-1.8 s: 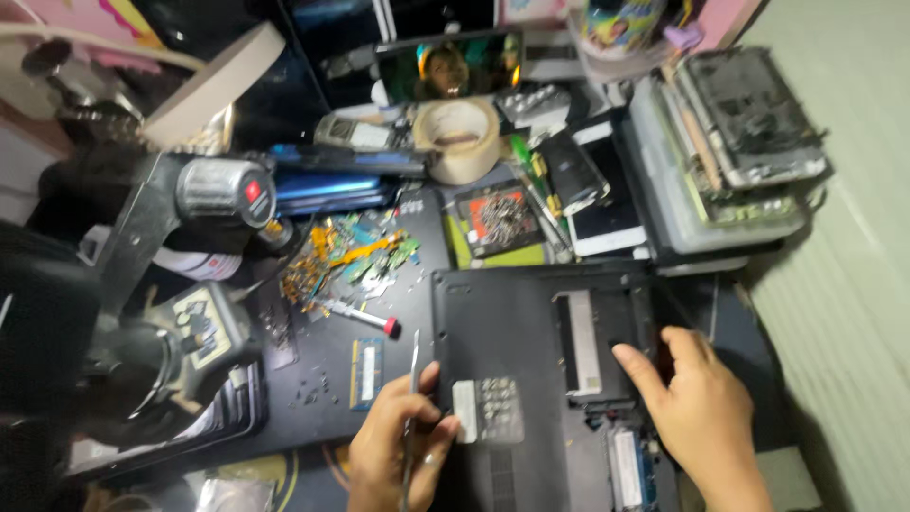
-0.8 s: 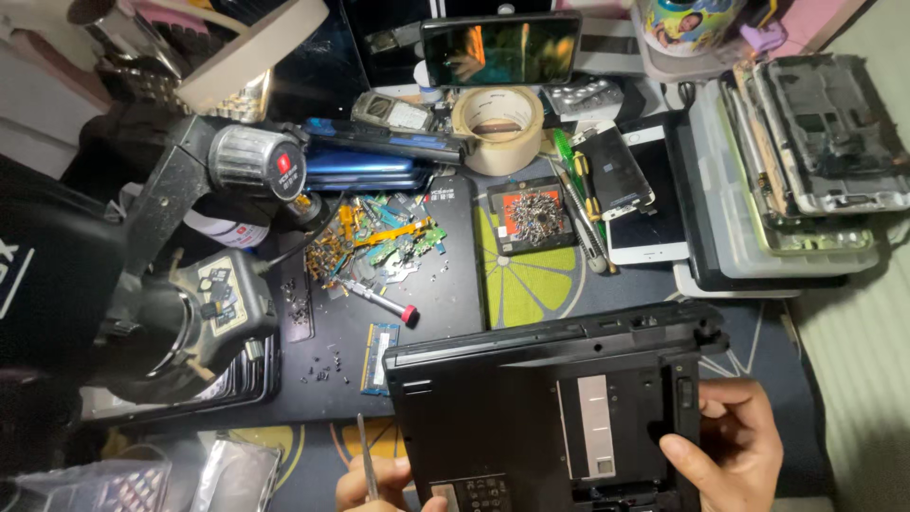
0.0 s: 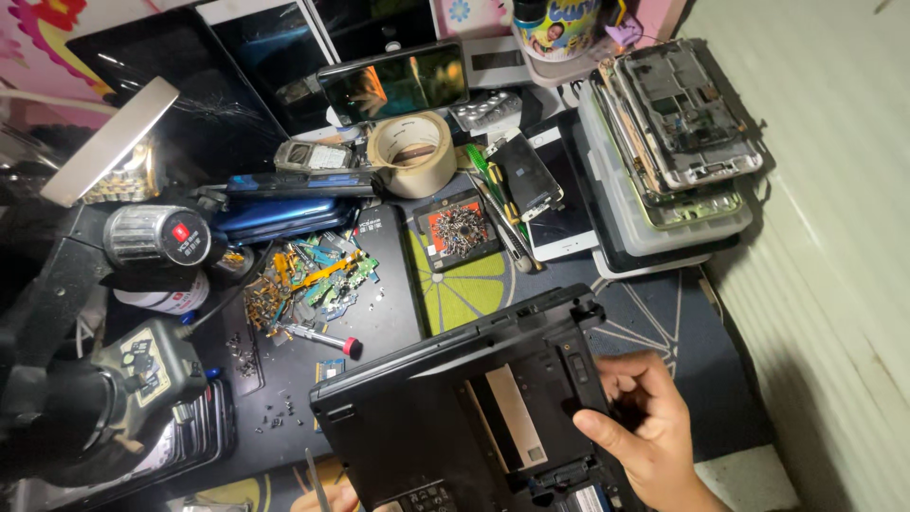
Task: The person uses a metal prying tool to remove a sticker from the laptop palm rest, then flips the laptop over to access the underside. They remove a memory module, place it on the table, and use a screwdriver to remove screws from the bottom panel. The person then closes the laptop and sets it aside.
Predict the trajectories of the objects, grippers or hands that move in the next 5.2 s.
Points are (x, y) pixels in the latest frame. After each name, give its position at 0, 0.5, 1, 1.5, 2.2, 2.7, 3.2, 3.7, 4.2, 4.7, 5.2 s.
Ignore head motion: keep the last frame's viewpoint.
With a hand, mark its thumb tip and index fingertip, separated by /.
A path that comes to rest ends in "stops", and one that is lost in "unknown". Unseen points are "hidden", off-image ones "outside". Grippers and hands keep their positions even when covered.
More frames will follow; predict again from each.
black laptop: (476, 441) (474, 436) (496, 442) (503, 429) (512, 428) (552, 380) (537, 386) (536, 387) (558, 370) (560, 370) (554, 393)
metal prying tool: (317, 485) (324, 484) (344, 507) outside outside (224, 487) (265, 412) (358, 289) (208, 455) (230, 452) (303, 394)
left hand: (382, 485)/(363, 466) (375, 483)/(352, 511) (395, 476)/(375, 499) (401, 457)/(380, 469) (385, 448)/(373, 437) (318, 396)/(298, 372) (329, 414)/(319, 384) (377, 280)/(371, 276) (301, 408)/(284, 382) (296, 451)/(284, 423) (353, 405)/(345, 381)
right hand: (580, 416)/(600, 371) (569, 403)/(579, 360) (598, 375)/(588, 335) (601, 358)/(592, 325) (591, 342)/(586, 317) (631, 326)/(636, 311) (612, 337)/(622, 311) (610, 336)/(622, 311) (626, 310)/(649, 295) (625, 311)/(647, 298) (627, 335)/(644, 315)

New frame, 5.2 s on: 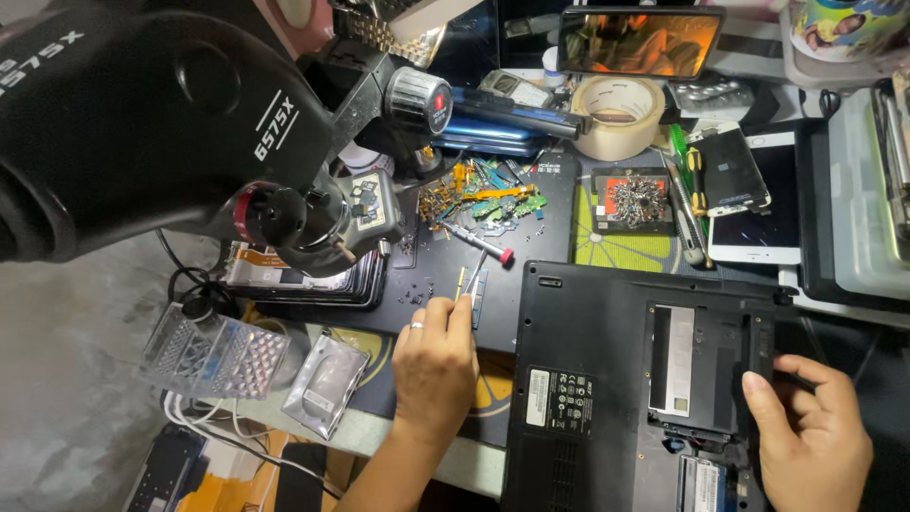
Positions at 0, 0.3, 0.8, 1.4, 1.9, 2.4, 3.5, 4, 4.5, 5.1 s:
metal prying tool: (472, 279) (474, 272) (465, 279) (497, 281) (487, 310) stops
red-capped silver screwdriver: (476, 242) (476, 242) (476, 242) (476, 242) (504, 242) (479, 179) (487, 160) (497, 139) (492, 87) (505, 114)
left hand: (464, 324)/(465, 300) (465, 318)/(467, 293) (463, 328)/(465, 293) (493, 327)/(497, 298) (487, 249)/(483, 248) (477, 180)/(469, 169) (509, 172)/(472, 140) (538, 163)/(535, 142) (506, 149)/(526, 88) (488, 168)/(520, 115)

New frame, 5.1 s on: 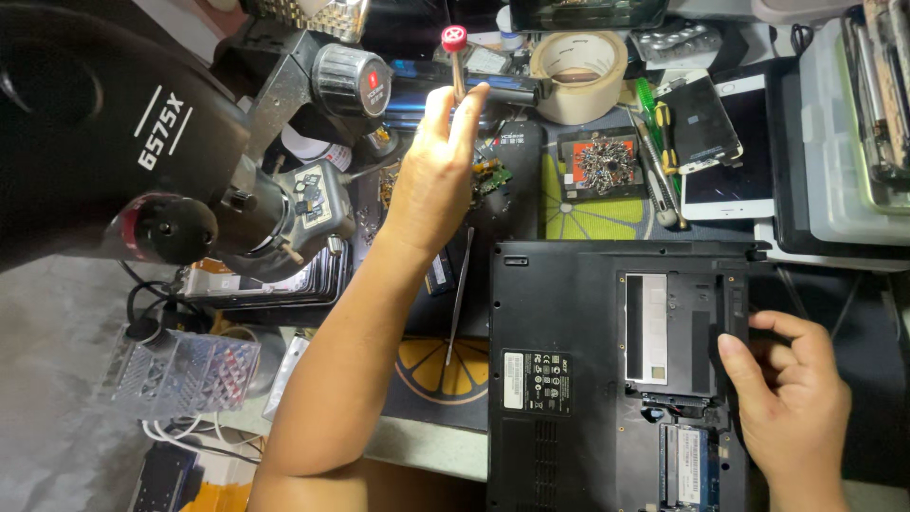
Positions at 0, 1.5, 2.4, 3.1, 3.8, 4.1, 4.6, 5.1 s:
black laptop: (619, 381) (581, 400) (585, 397) (600, 397) (606, 401) stops
red-capped silver screwdriver: (459, 85) (690, 268) (687, 286) (731, 297) (734, 297) (738, 303) (744, 316) (756, 322)
left hand: (452, 145)/(478, 85) (681, 295)/(700, 245) (654, 312)/(692, 295) (668, 326)/(742, 304) (689, 326)/(766, 305) (694, 327)/(765, 306) (687, 341)/(761, 333) (687, 334)/(750, 334)
right hand: (725, 343)/(756, 323) (695, 344)/(711, 308) (703, 346)/(719, 311) (721, 341)/(735, 302) (731, 346)/(742, 312) stops

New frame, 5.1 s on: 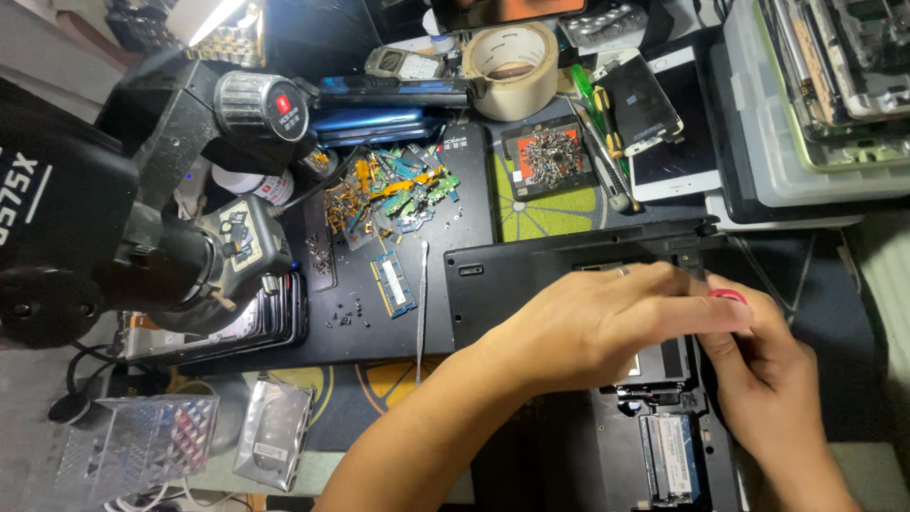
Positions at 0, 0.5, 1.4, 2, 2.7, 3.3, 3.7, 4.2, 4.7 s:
black laptop: (591, 398) (591, 393) (592, 393) (592, 396) (591, 394) (591, 394) (591, 395) (590, 392) (599, 378)
red-capped silver screwdriver: (721, 299) (698, 277) (699, 287) (697, 282) (699, 280) (701, 274) (699, 266) (638, 252) (445, 157)
left hand: (658, 318)/(716, 311) (660, 311)/(729, 279) (657, 313)/(711, 289) (654, 314)/(705, 304) (662, 308)/(715, 301) (651, 306)/(720, 293) (655, 304)/(709, 266) (643, 278)/(637, 212) (480, 241)/(490, 207)
right hand: (704, 323)/(712, 286) (701, 319)/(707, 284) (698, 322)/(704, 282) (698, 319)/(705, 283) (694, 320)/(704, 279) (697, 318)/(707, 278) (698, 321)/(709, 281) (694, 323)/(703, 283) (725, 305)/(735, 270)

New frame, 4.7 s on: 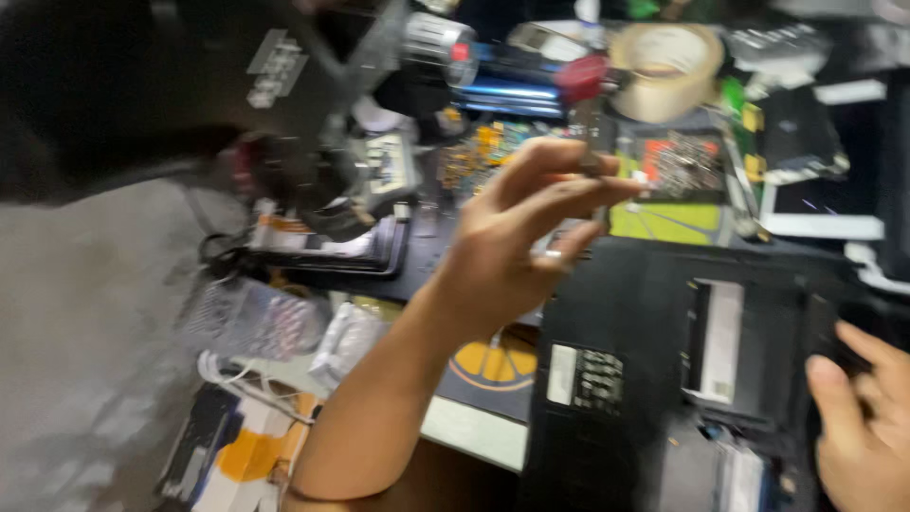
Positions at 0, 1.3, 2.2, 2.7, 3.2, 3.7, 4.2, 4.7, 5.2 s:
red-capped silver screwdriver: (590, 135) (533, 133) (544, 129) (530, 135) (559, 178) (562, 205) (572, 214) (544, 227) (484, 277)
left hand: (594, 226)/(625, 192) (548, 199)/(564, 146) (554, 208)/(572, 146) (540, 192)/(557, 155) (535, 215)/(546, 184) (550, 209)/(565, 196) (541, 216)/(555, 214) (524, 222)/(526, 210) (468, 275)/(479, 269)
right hand: (818, 367)/(840, 335) (836, 380)/(870, 351) (846, 388)/(879, 364) (849, 388)/(882, 366) (801, 394)/(840, 354) (819, 399)/(885, 372) (817, 412)/(886, 379) unknown

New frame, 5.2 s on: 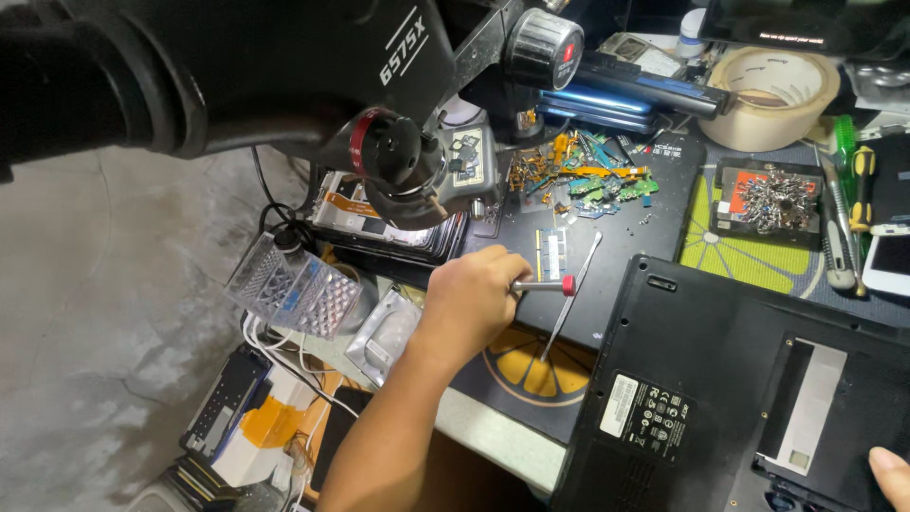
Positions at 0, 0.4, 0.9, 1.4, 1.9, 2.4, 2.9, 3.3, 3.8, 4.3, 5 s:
black laptop: (739, 427) (739, 427) (726, 459) (723, 458) (713, 452) (734, 452) (750, 466) (758, 471) (752, 467) (758, 469) (750, 469)
red-capped silver screwdriver: (532, 286) (503, 294) (728, 365) (760, 354) (763, 362) (854, 400) (905, 435) (890, 434) (897, 426) (865, 413) (835, 396)
left hand: (515, 281)/(527, 277) (492, 288)/(501, 275) (737, 338)/(731, 311) (760, 340)/(742, 306) (778, 344)/(737, 307) (856, 359)/(839, 331) (893, 363)/(855, 355) (872, 366)/(851, 350) (874, 358)/(854, 344) (886, 381)/(847, 339) (855, 371)/(846, 324)
right hand: (840, 448)/(907, 426) (842, 438)/(902, 420) (805, 431)/(864, 399) (787, 428)/(841, 397) (823, 428)/(833, 399) (856, 432)/(876, 386) (871, 449)/(855, 416) (876, 442)/(908, 391) (883, 452)/(900, 411) (850, 437)/(856, 410) (835, 428)/(826, 407)

